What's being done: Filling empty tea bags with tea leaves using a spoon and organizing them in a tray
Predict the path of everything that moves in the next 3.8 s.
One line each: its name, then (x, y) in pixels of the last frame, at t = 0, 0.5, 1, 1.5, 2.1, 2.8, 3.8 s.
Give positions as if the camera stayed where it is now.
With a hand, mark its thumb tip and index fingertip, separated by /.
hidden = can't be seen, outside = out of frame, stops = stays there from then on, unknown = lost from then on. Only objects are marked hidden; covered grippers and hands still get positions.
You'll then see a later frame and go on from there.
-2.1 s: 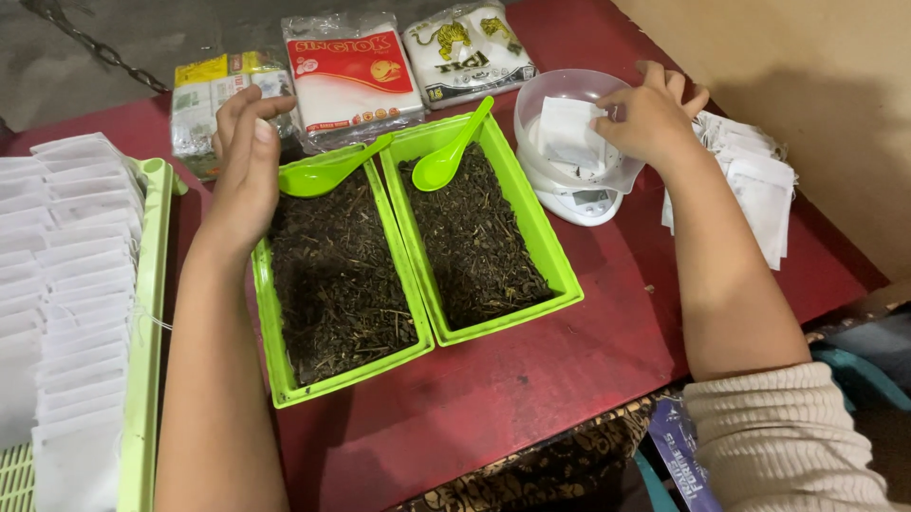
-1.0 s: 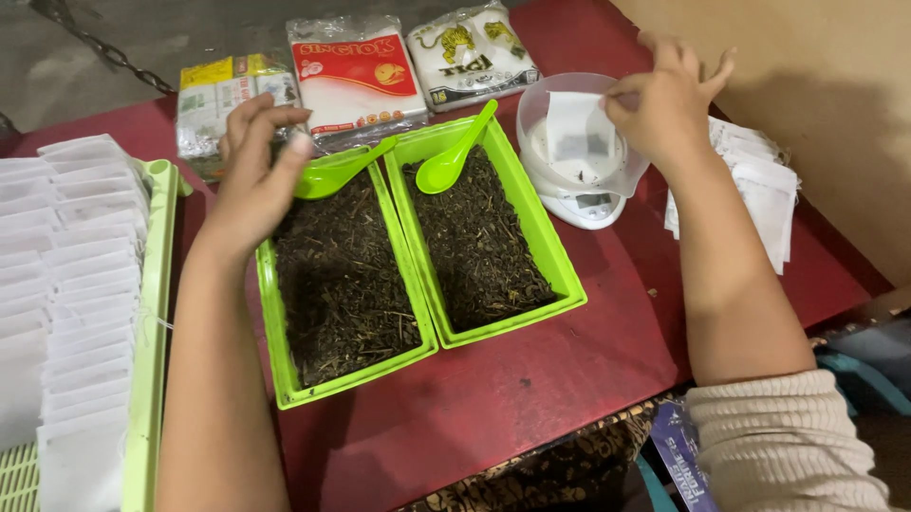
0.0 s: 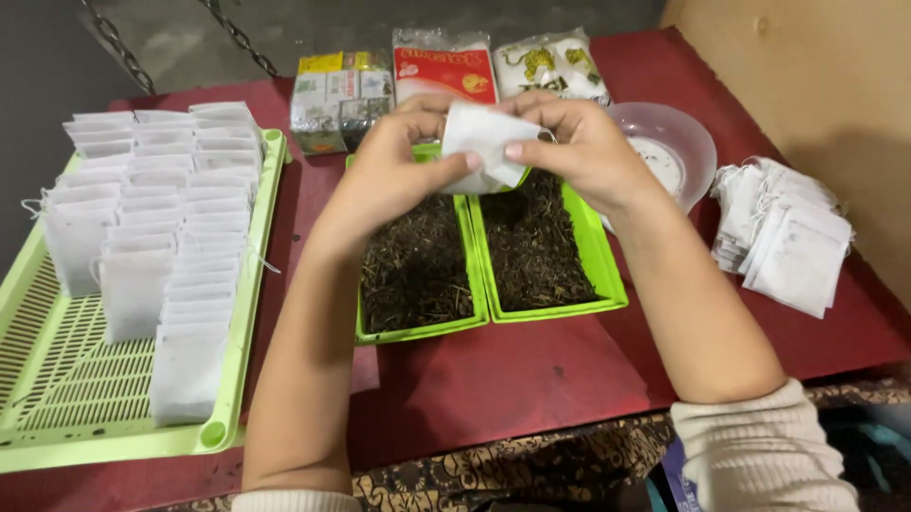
white tea bag: (484, 146) (432, 165) (260, 252) (139, 303) (89, 323) (125, 312) hidden
left hand: (476, 162)/(475, 150) (487, 220)/(422, 137) (291, 226)/(281, 169) (138, 319)/(135, 302) (115, 330)/(98, 327) (122, 323)/(110, 304) (194, 261)/(170, 232)
right hand: (506, 156)/(503, 137) (446, 157)/(465, 160) (324, 255)/(316, 186) (200, 295)/(209, 272) (124, 308)/(144, 298) (168, 295)/(160, 279) (298, 249)/(281, 237)

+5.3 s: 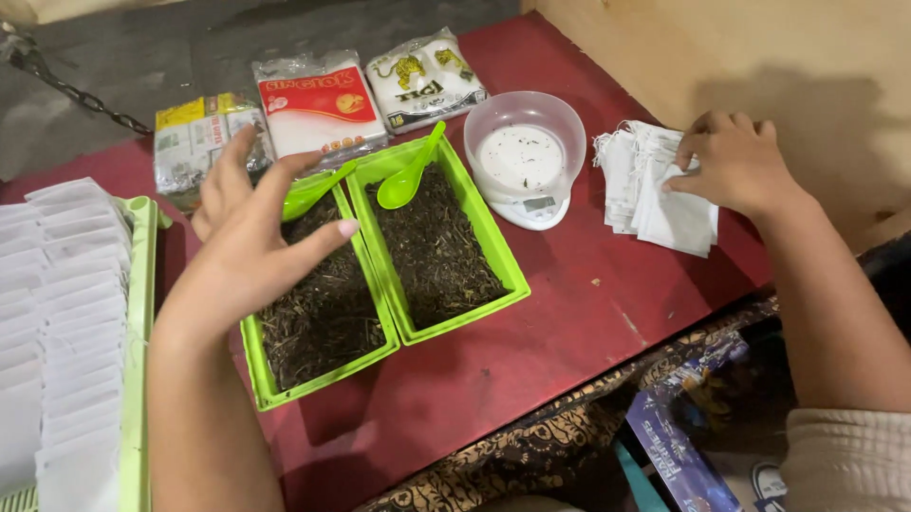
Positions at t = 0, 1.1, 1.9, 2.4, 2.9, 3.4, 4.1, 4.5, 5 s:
white tea bag: (678, 208) (346, 223) (325, 191) (317, 188) (344, 215) (356, 204) (346, 201) (346, 204) (347, 217)
left hand: (351, 229)/(319, 167) (319, 213)/(325, 209) (330, 191)/(313, 188) (315, 190)/(294, 129) (320, 186)/(314, 190) (323, 206)/(322, 198) (330, 205)/(320, 202) (323, 206)/(317, 197) (341, 212)/(328, 215)
right hand: (667, 189)/(684, 176) (367, 195)/(371, 185) (346, 193)/(351, 181) (332, 178)/(346, 169) (346, 205)/(350, 192) (345, 201)/(348, 194) (354, 200)/(355, 190) (356, 194)/(369, 184) (356, 205)/(364, 195)

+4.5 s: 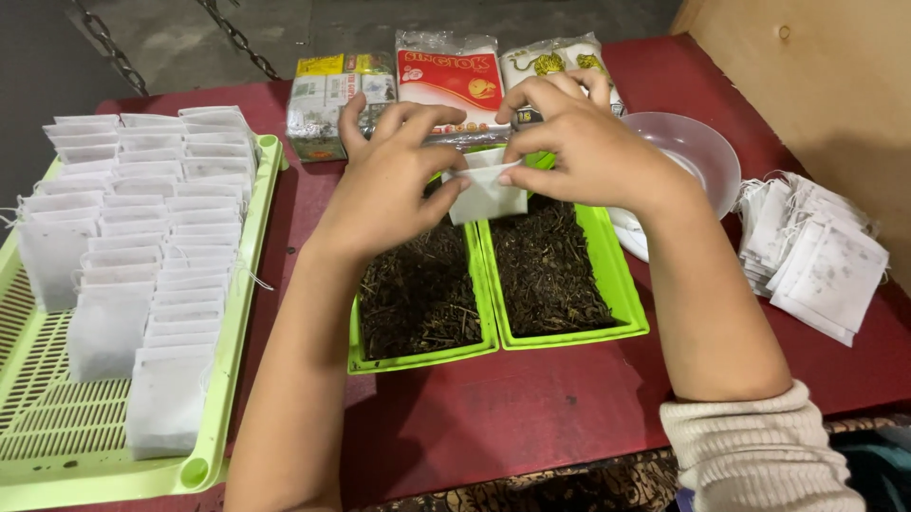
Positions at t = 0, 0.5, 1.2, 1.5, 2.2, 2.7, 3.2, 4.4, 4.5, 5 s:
white tea bag: (487, 191) (485, 204) (476, 203) (467, 147) (456, 162) (469, 177) (455, 178) (396, 176) (398, 177) (405, 173)
green plastic spoon: (510, 190) (510, 190) (510, 190) (510, 190) (510, 190) hidden hidden (528, 178) (522, 188) (519, 188)
left hand: (465, 187)/(460, 177) (484, 198)/(467, 197) (477, 181)/(476, 170) (501, 206)/(442, 79) (475, 193)/(464, 133) (479, 214)/(487, 142) (471, 210)/(478, 159) (421, 168)/(418, 128) (425, 170)/(421, 131) (435, 185)/(432, 155)
right hand: (501, 183)/(514, 176) (498, 194)/(507, 186) (499, 200)/(506, 194) (476, 165)/(504, 182) (474, 157)/(476, 186) (482, 187)/(488, 190) (471, 181)/(465, 172) (546, 143)/(535, 126) (535, 153)/(520, 127) (527, 171)/(521, 150)

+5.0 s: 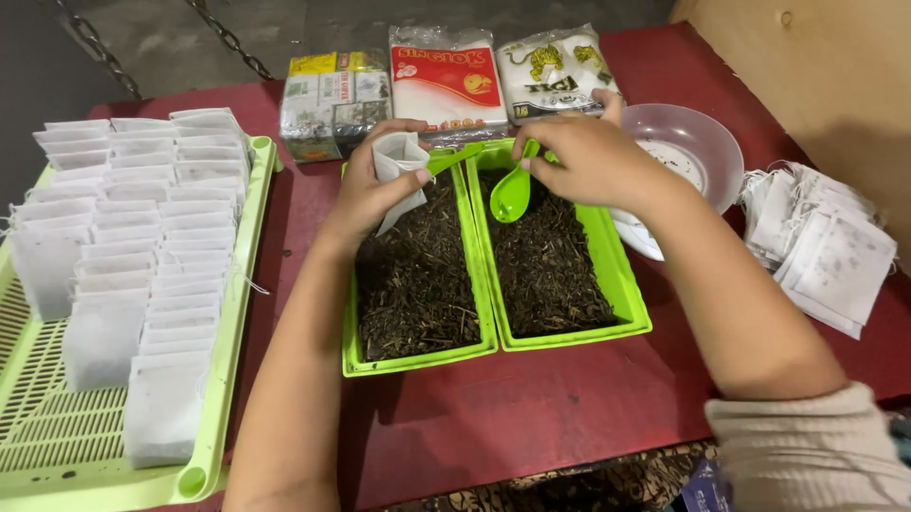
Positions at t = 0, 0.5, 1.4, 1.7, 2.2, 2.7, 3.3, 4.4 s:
white tea bag: (400, 172) (407, 167) (414, 171) stops
green plastic spoon: (517, 185) (534, 201) (539, 223) (538, 221) (543, 223) (553, 203) (501, 130) (547, 211)
left hand: (431, 184)/(427, 153) (438, 190)/(429, 157) (443, 197)/(434, 161) (442, 196)/(434, 162) (444, 198)/(435, 163) (447, 200)/(437, 163) (447, 200)/(445, 161) (444, 201)/(438, 170)
right hand: (525, 167)/(518, 146) (563, 189)/(557, 185) (567, 184)/(554, 184) (568, 175)/(553, 178) (575, 169)/(561, 175) (596, 142)/(579, 147) (556, 81)/(540, 82) (572, 156)/(567, 155)

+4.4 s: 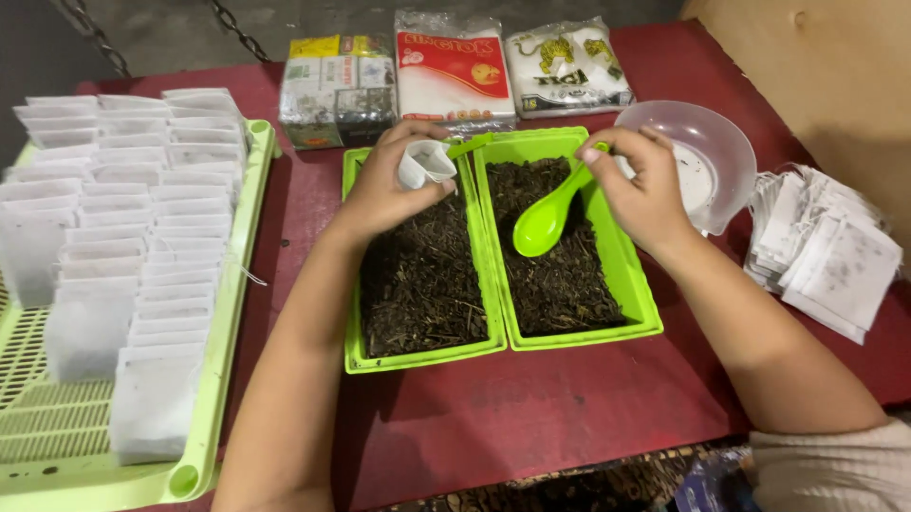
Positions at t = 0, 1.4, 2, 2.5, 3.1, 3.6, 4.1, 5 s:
green plastic spoon: (557, 206) (553, 222) (553, 195) (516, 124) (459, 188) (561, 162) (539, 253) (547, 263)
right hand: (584, 150)/(579, 149) (580, 154)/(571, 155) (594, 131)/(587, 135) (568, 62)/(559, 78) (489, 204)/(489, 201) (615, 129)/(616, 118) (547, 212)/(544, 206) (560, 215)/(548, 210)

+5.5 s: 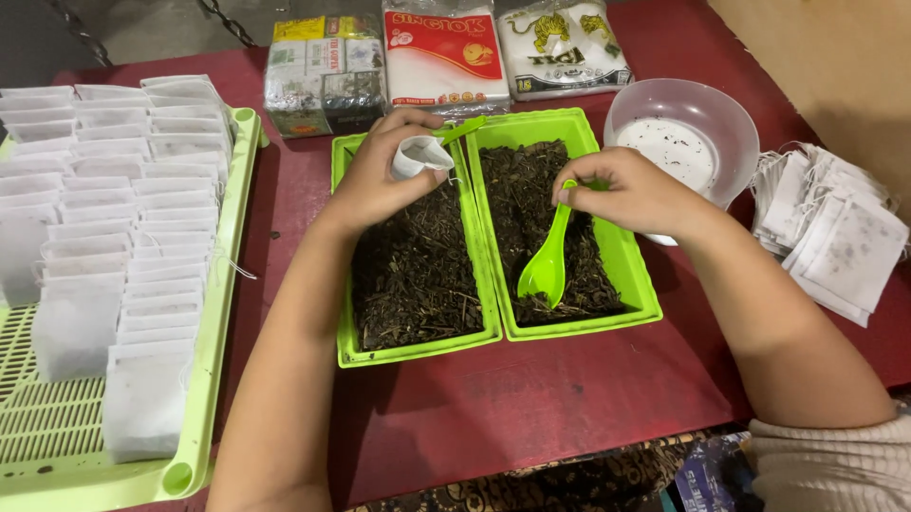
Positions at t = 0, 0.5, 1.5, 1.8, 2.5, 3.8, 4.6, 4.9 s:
white tea bag: (421, 158) (422, 158) (419, 157) (420, 153) (420, 157) (424, 158) (422, 154) (395, 152)
green plastic spoon: (549, 255) (563, 190) (442, 126) (561, 152) (560, 245) (540, 160) (462, 129) (566, 158)
left hand: (444, 181)/(439, 153) (445, 182)/(437, 150) (436, 179)/(436, 119) (437, 178)/(444, 131) (440, 188)/(435, 148) (440, 183)/(444, 146) (440, 179)/(446, 135) (419, 157)/(428, 113)
right hand: (559, 194)/(546, 198) (605, 126)/(592, 122) (486, 173)/(482, 152) (624, 108)/(617, 110) (574, 205)/(562, 204) (583, 96)/(574, 103) (496, 153)/(499, 146) (615, 105)/(608, 100)

